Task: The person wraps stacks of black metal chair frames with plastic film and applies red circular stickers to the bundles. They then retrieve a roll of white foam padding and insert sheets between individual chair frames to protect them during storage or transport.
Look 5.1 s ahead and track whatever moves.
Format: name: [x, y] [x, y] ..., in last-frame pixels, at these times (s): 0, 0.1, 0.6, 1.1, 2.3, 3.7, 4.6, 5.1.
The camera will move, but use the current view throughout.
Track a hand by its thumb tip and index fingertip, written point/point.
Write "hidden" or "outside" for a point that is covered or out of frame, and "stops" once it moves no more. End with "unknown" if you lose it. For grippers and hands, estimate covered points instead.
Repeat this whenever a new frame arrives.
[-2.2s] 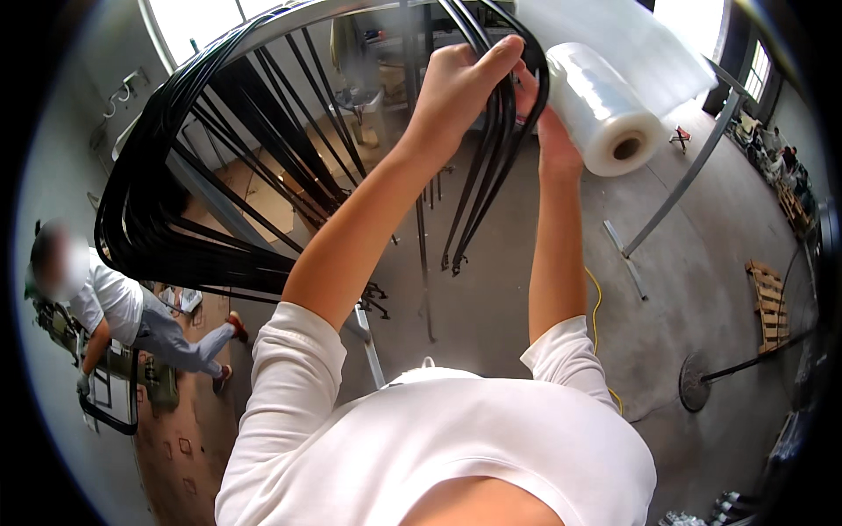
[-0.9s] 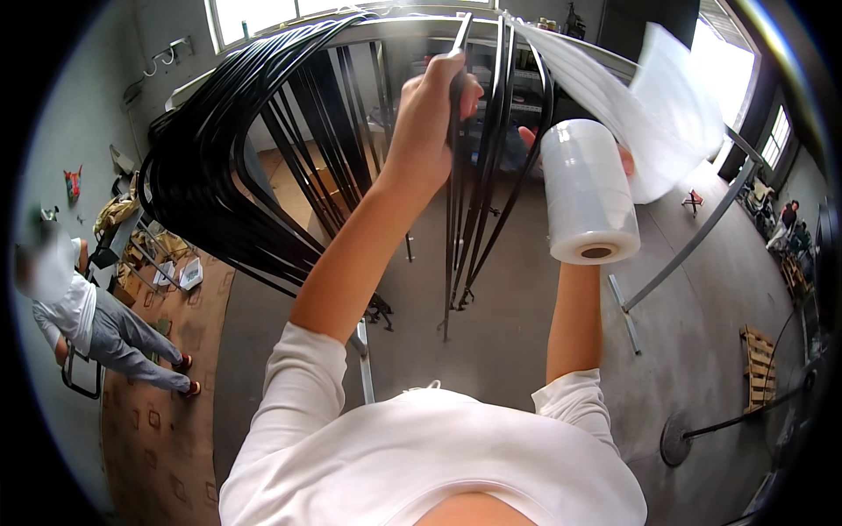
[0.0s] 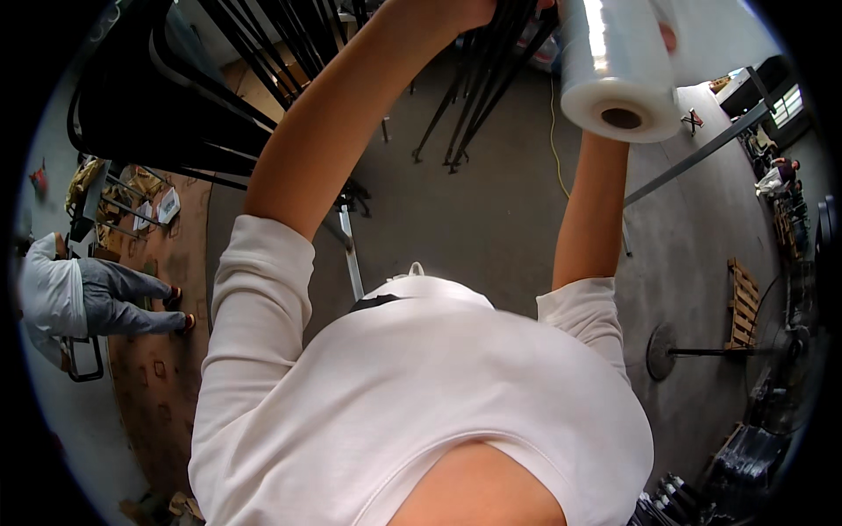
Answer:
roll of clear plastic film: [616, 66] [593, 69] [611, 141] [574, 177] [577, 183] [643, 66] [669, 129] [624, 124]
white foam sheet: [717, 39] [699, 30] [686, 92] [661, 121] [647, 128] [669, 4] [737, 91] [715, 91]
small bunch of black chair frames: [497, 59] [498, 48] outside outside outside outside outside [594, 11]
large bunch of black chair frames: [178, 85] [178, 85] [178, 85] [178, 85] outside outside [567, 1] [548, 9]
left hand: outside outside [550, 34]/[529, 15] outside outside outside outside outside
right hand: [664, 49]/outside [657, 61]/[609, 1] [648, 114]/[618, 63] [612, 126]/[585, 78] [628, 127]/[599, 73] [664, 61]/[626, 11] [698, 109]/[687, 72] [660, 96]/[650, 88]

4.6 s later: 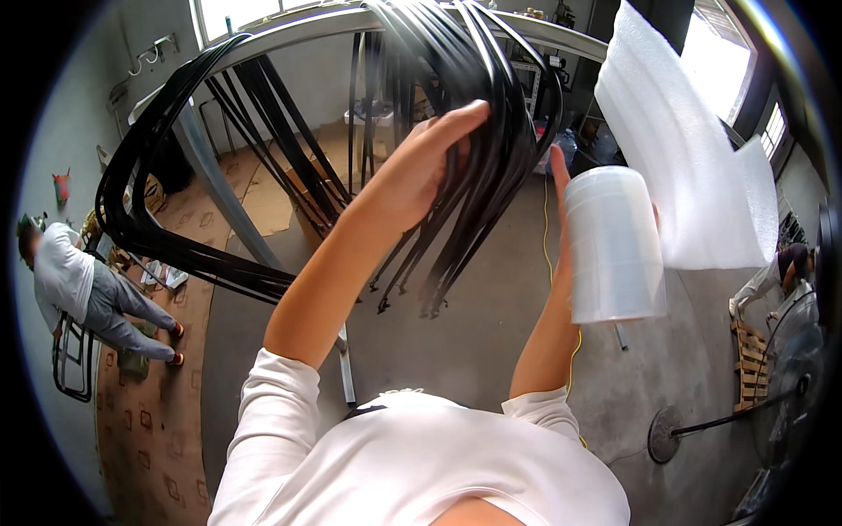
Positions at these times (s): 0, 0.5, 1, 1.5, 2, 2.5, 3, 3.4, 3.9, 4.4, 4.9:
roll of clear plastic film: [614, 245] [564, 250] [535, 261] [584, 242] [612, 238] [615, 219] [655, 218] [609, 218] [609, 191] [564, 227] [600, 224]
white foam sheet: [691, 178] [663, 189] [619, 205] [712, 173] [719, 182] [714, 214] [724, 167] [666, 152] [681, 126] [621, 150] [668, 156]
small bunch of black chair frames: [533, 138] [531, 137] [544, 114] [558, 88] [557, 162] [573, 166] [573, 166] [573, 166] hidden hidden hidden
large bunch of black chair frames: [484, 145] [478, 150] [449, 202] [493, 112] [446, 146] [424, 155] [426, 153] [427, 146] [522, 133] [463, 148] [456, 150]
left hand: [479, 107]/[499, 122] [443, 81]/[493, 103] [488, 77]/[513, 92] [524, 102]/[538, 111] [437, 82]/[486, 100] [408, 107]/[412, 134] [408, 93]/[411, 139] [399, 65]/[441, 98] [516, 55]/[540, 84] [450, 88]/[463, 108] [443, 83]/[449, 110]
right hand: [648, 213]/[632, 178] [604, 212]/[591, 207] [611, 125]/[604, 133] [640, 177]/[637, 213] [669, 194]/[660, 215] [680, 209]/[641, 152] [700, 202]/[673, 158] [636, 176]/[614, 141] [634, 152]/[592, 118] [623, 155]/[581, 117] [627, 172]/[590, 127]

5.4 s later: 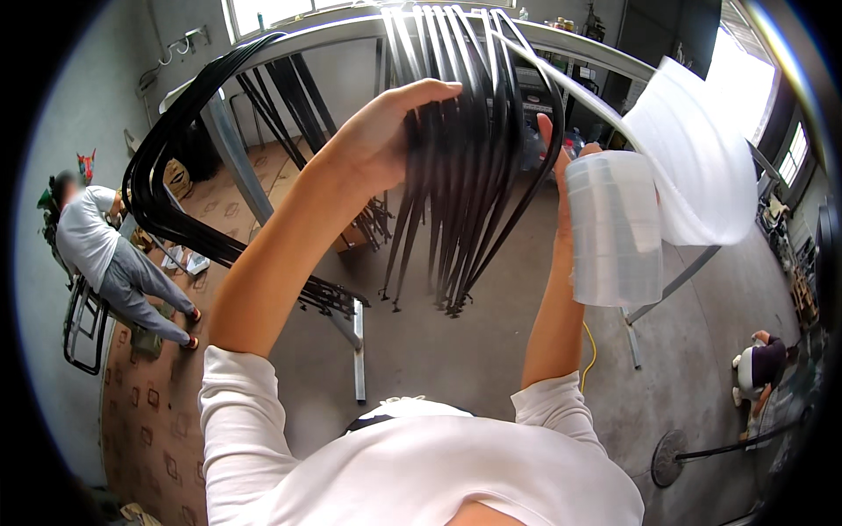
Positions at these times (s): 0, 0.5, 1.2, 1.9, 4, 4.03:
roll of clear plastic film: [614, 229] [599, 229] [591, 57] hidden hidden hidden
white foam sheet: [684, 164] [661, 156] [633, 1] [587, 79] [512, 366] [517, 366]
large bunch of black chair frames: [460, 145] [447, 145] [466, 125] [495, 152] [288, 176] [288, 176]
left hand: [453, 86]/[469, 100] [424, 82]/[475, 101] [389, 18]/[409, 40] [496, 73]/[493, 67] [421, 372]/[430, 368] [433, 371]/[442, 367]
right hand: [632, 177]/[594, 131] [628, 176]/[589, 129] [603, 16]/outside [576, 14]/[544, 10] [559, 361]/[543, 352] [563, 364]/[548, 354]

